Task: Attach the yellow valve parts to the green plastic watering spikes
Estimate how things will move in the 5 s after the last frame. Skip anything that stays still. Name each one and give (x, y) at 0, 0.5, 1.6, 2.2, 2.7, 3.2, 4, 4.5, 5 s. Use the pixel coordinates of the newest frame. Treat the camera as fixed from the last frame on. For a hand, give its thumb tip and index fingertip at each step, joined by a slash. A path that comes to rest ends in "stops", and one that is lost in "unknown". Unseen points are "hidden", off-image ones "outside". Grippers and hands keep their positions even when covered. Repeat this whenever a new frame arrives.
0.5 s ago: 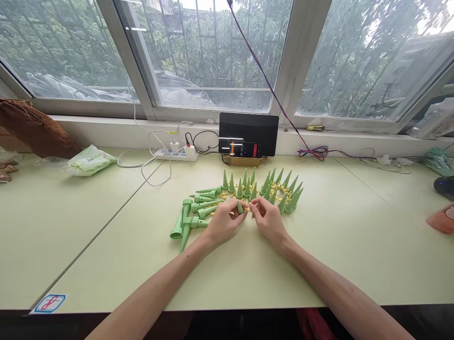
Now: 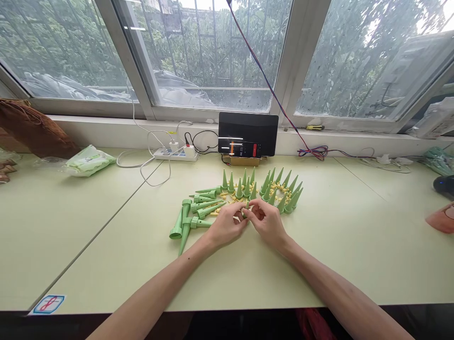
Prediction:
green plastic watering spike: (245, 212) (253, 206) (257, 205) (260, 199) stops
green plastic watering spike: (204, 205) (204, 205) hidden hidden hidden hidden (234, 214) (241, 210) (242, 210)
left hand: (247, 219)/(251, 218) (240, 204)/(242, 203) (221, 203)/(224, 202) (219, 203)/(221, 205) (215, 202)/(222, 203) (220, 195)/(228, 194) (242, 203)/(241, 207) (245, 210)/(237, 218) (244, 214)/(238, 220)
right hand: (245, 210)/(248, 210) (258, 200)/(257, 205) (259, 200)/(258, 200) (264, 199)/(267, 191) (248, 209)/(249, 217) (246, 211)/(257, 221) (249, 207)/(252, 215) (247, 210)/(252, 219) (247, 214)/(244, 214)

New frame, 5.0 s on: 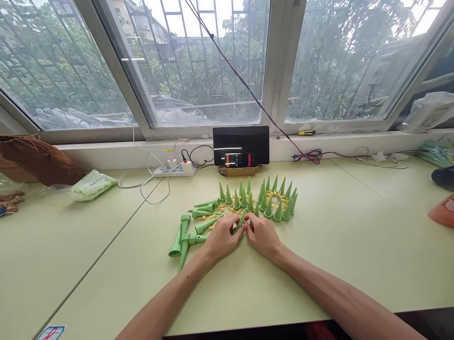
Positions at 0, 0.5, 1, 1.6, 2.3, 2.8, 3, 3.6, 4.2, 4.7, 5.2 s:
green plastic watering spike: (240, 222) (225, 209) (225, 209) (229, 211) (231, 212) (232, 212) (232, 213) (233, 217) (235, 219) stops
left hand: (244, 225)/(238, 232) (230, 206)/(231, 212) (222, 201)/(230, 208) (231, 204)/(232, 206) (233, 205)/(236, 207) (235, 206)/(235, 203) (235, 207)/(236, 203) (235, 206)/(238, 206) (237, 208)/(241, 210) stops
right hand: (248, 225)/(244, 225) (247, 221)/(244, 224) (246, 225)/(239, 215) (246, 226)/(241, 220) (246, 226)/(246, 227) (244, 225)/(248, 231) (243, 225)/(247, 232) (243, 228)/(241, 225) (245, 217)/(247, 216) (246, 219)/(250, 219) (244, 220)/(248, 222)

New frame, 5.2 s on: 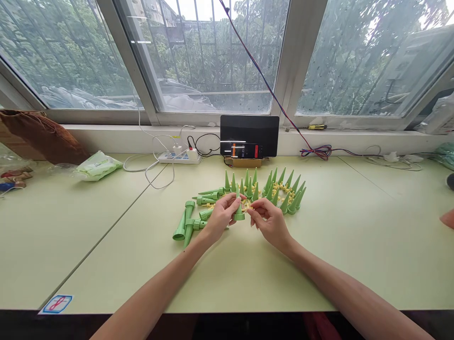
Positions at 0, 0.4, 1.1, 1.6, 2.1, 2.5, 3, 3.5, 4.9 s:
left hand: (243, 198)/(246, 199) (244, 199)/(244, 203) (246, 201)/(243, 208) (243, 198)/(242, 204) (246, 201)/(243, 209) (246, 204)/(246, 207) (246, 203)/(245, 206) (242, 197)/(241, 203) (243, 198)/(241, 205)
right hand: (249, 209)/(252, 212) (248, 209)/(252, 212) (247, 210)/(250, 212) (247, 211)/(244, 214) (246, 212)/(252, 224) (245, 212)/(250, 224) (245, 210)/(250, 221) (245, 214)/(245, 212) (247, 214)/(241, 206)

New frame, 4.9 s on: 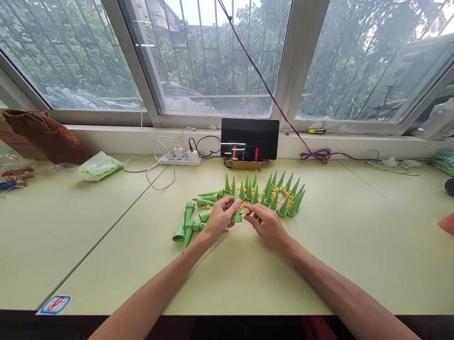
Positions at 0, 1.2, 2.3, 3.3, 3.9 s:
left hand: (243, 201)/(241, 207) (247, 209)/(247, 213) (243, 200)/(241, 208) (247, 208)/(239, 216) (248, 208)/(239, 216)
right hand: (246, 216)/(240, 209) (248, 218)/(251, 228) (246, 217)/(245, 216) (249, 214)/(254, 226) (249, 212)/(252, 222)

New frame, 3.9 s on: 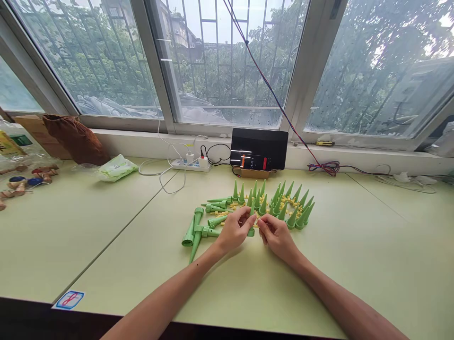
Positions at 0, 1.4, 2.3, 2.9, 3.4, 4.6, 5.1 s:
left hand: (257, 216)/(248, 224) (255, 210)/(248, 220) (255, 217)/(247, 224) (252, 208)/(247, 215) (254, 210)/(245, 219) (259, 219)/(251, 227) (252, 209)/(250, 215)
right hand: (258, 221)/(260, 231) (256, 223)/(253, 226) (254, 223)/(258, 237) (254, 225)/(251, 222) (254, 227)/(252, 225) (257, 220)/(264, 236) (255, 223)/(250, 219)

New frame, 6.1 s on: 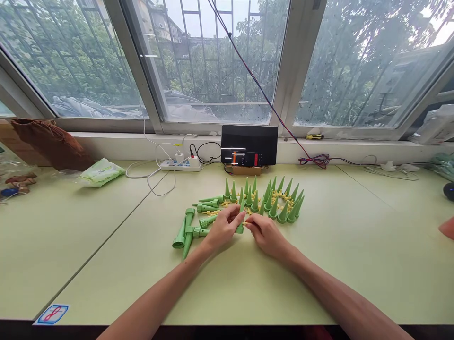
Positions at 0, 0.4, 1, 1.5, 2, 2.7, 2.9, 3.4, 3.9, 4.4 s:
small yellow valve: (246, 221) (246, 224) (246, 220) (248, 221) (248, 222) (252, 226) (255, 227) (248, 218) (249, 222) (251, 225)
left hand: (247, 213)/(240, 221) (249, 216)/(245, 221) (246, 207)/(241, 215) (246, 207)/(244, 216) (248, 211)/(242, 219) (250, 218)/(245, 225) (252, 222)/(253, 223) (248, 209)/(244, 217) (249, 214)/(242, 221) (250, 216)/(247, 222)
right hand: (248, 223)/(248, 232) (247, 222)/(251, 233) (247, 218)/(247, 222) (248, 221)/(247, 224) (247, 220)/(252, 229) (249, 221)/(257, 228) (251, 222)/(259, 228) (248, 220)/(250, 227) (247, 221)/(255, 233) (248, 217)/(256, 230)

